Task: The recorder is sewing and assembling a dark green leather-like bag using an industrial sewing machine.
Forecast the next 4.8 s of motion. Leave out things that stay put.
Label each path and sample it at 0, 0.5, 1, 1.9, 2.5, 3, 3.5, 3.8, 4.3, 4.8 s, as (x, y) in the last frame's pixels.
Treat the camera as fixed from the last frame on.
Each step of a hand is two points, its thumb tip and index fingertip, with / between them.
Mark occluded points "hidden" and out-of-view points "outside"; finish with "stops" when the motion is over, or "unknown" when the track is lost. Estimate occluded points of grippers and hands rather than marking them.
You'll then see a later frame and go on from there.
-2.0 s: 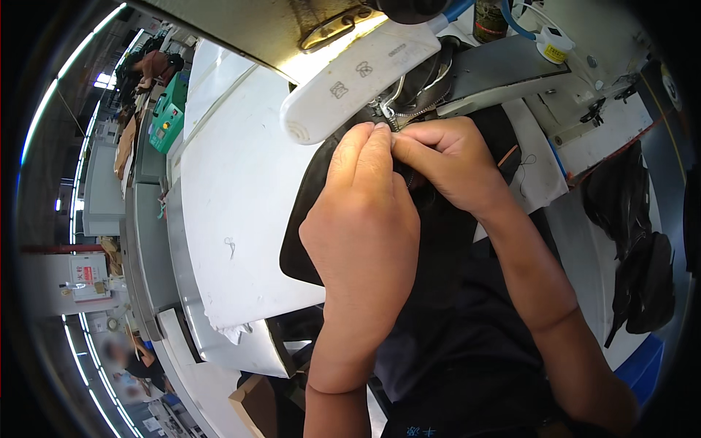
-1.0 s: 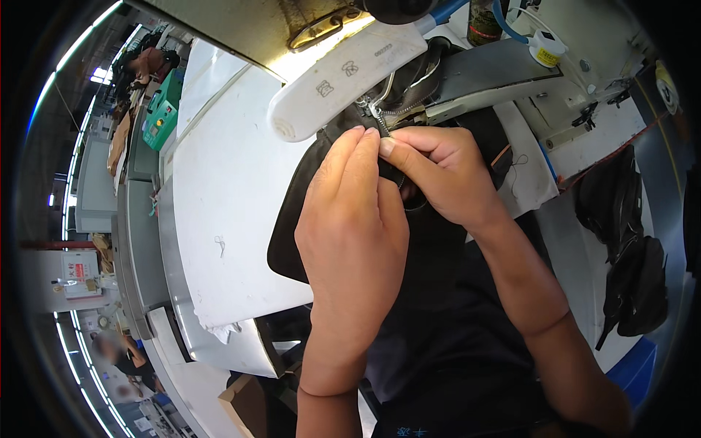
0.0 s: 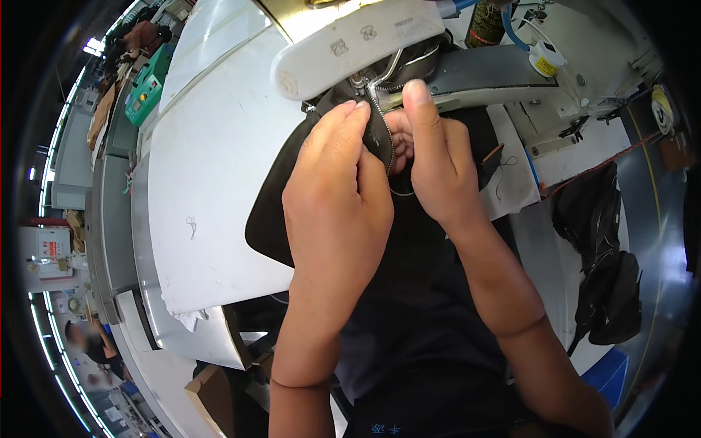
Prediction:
dark green zippered bag: (378, 148) (381, 193) (389, 191) (387, 201) (409, 195) (382, 162) (385, 194) (377, 143) (383, 167) (383, 169)
left hand: (360, 145)/(359, 108) (342, 142)/(351, 108) (357, 152)/(362, 109) (356, 144)/(362, 110) (379, 156)/(367, 110) (379, 155)/(363, 112) (352, 140)/(345, 114) (372, 145)/(360, 113) (374, 178)/(366, 142) (380, 196)/(378, 187)
right hand: (399, 91)/(392, 151) (379, 107)/(387, 146) (368, 132)/(366, 140) (370, 133)/(376, 153) (374, 133)/(365, 140) (375, 138)/(369, 148) (374, 156)/(368, 155) (378, 164)/(373, 161) (398, 204)/(409, 185) (413, 202)/(412, 186)

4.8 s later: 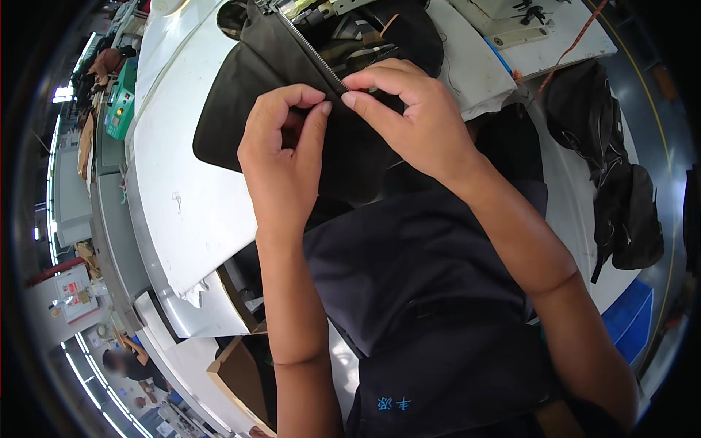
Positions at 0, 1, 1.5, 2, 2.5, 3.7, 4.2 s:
dark green zippered bag: (312, 77) (317, 117) (317, 118) (296, 118) (303, 74) (290, 70) (287, 55)
left hand: (318, 105)/(313, 96) (315, 85)/(326, 68) (326, 83)/(323, 78) (309, 86)/(311, 79) (289, 102)/(277, 59) (310, 101)/(284, 43) (311, 111)/(298, 59)
right hand: (351, 100)/(348, 86) (342, 104)/(343, 92) (339, 113)/(347, 95) (325, 108)/(339, 100) (329, 106)/(343, 121) (319, 91)/(327, 116) (310, 76)/(315, 95)

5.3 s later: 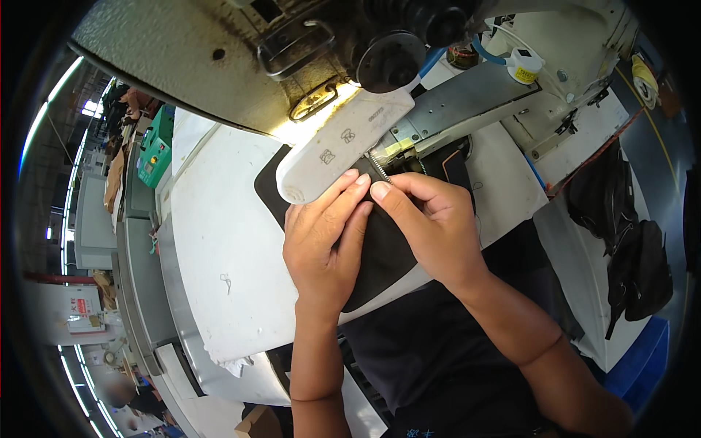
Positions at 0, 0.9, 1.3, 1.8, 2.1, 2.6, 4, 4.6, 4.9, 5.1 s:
dark green zippered bag: (375, 208) (331, 155) (355, 156) (365, 194) (374, 193) (416, 206) (428, 213) (421, 231) (423, 235) (418, 230)
left hand: (367, 204)/(363, 178) (415, 211)/(362, 160) (408, 219)/(363, 179) (421, 257)/(418, 242) (426, 291)/(427, 283) (390, 236)/(416, 212) (403, 226)/(412, 221) (419, 220)/(427, 201) (419, 238)/(413, 223) (419, 237)/(412, 220)
right hand: (381, 185)/(379, 198) (405, 189)/(432, 192) (456, 207)/(470, 187) (434, 246)/(438, 232) (421, 276)/(438, 252) (420, 272)/(428, 245) (414, 267)/(421, 234) (420, 270)/(418, 231) (421, 265)/(423, 233) (423, 259)/(423, 237)

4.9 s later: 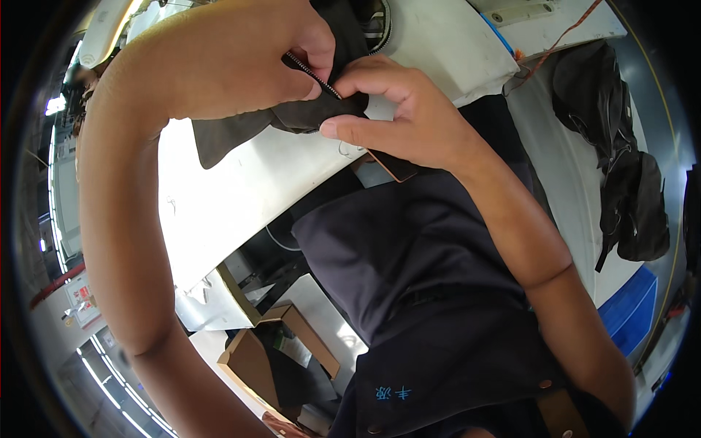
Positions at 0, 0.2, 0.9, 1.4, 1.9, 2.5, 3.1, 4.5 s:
dark green zippered bag: (323, 93) (311, 86) (288, 70) (254, 41) (278, 35) (249, 41) (276, 66) (272, 67)
left hand: (306, 92)/(302, 78) (305, 90)/(300, 75) (288, 64)/(306, 49) (317, 115)/(310, 81) (306, 105)/(295, 88) (308, 107)/(293, 92) (341, 139)/(387, 165) (362, 145)/(375, 149)
right hand: (329, 134)/(334, 97) (322, 123)/(330, 100) (322, 120)/(329, 103) (333, 80)/(334, 97) (319, 85)/(337, 84) (304, 96)/(325, 90) (344, 108)/(344, 111) (329, 124)/(336, 105)

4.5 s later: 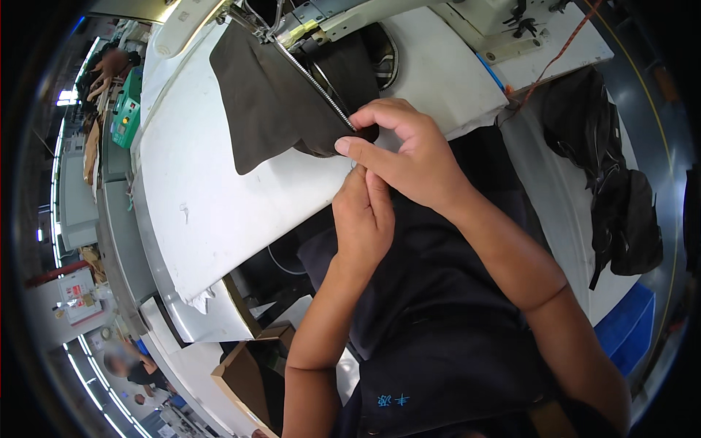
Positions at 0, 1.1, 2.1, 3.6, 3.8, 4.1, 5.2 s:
dark green zippered bag: (301, 93) (280, 86) (289, 96) (280, 94) (274, 89) (272, 85) (245, 57)
left hand: (373, 166)/(383, 172) (319, 143)/(300, 111) (321, 188)/(307, 157) (274, 162)/(270, 166) (269, 139)/(261, 141) (257, 124)/(251, 122) (321, 89)/(284, 60)
right hand: (348, 146)/(353, 131) (340, 149)/(342, 156) (340, 150)/(341, 162) (326, 125)/(331, 136) (316, 103)/(318, 114) (297, 83)/(300, 97) (341, 72)/(327, 73)

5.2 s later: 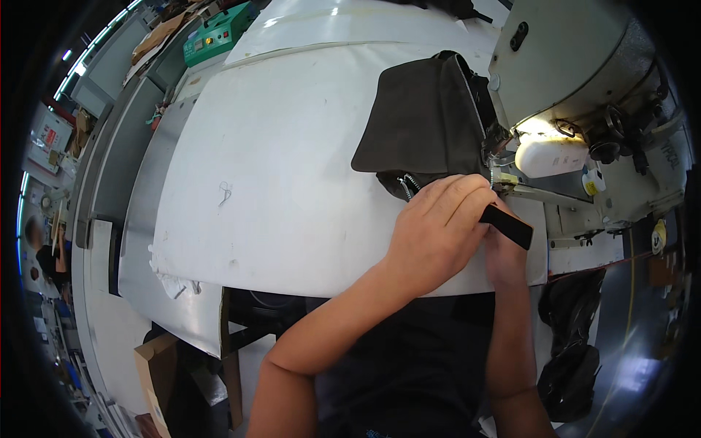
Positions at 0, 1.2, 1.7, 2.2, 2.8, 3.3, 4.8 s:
dark green zippered bag: (433, 131) (441, 129) (436, 123) (418, 135) (460, 167) (462, 165) (476, 134)
left hand: (479, 222)/(491, 193) (481, 218)/(489, 188) (479, 215)/(488, 185) (462, 217)/(468, 191) (451, 210)/(468, 192) (456, 213)/(474, 195) (451, 182)/(458, 160)
right hand: (483, 209)/(470, 198) (487, 229)/(481, 221) (468, 219)/(474, 212) (463, 211)/(437, 211) (481, 218)/(483, 211) (495, 210)/(501, 216) (441, 190)/(437, 174)

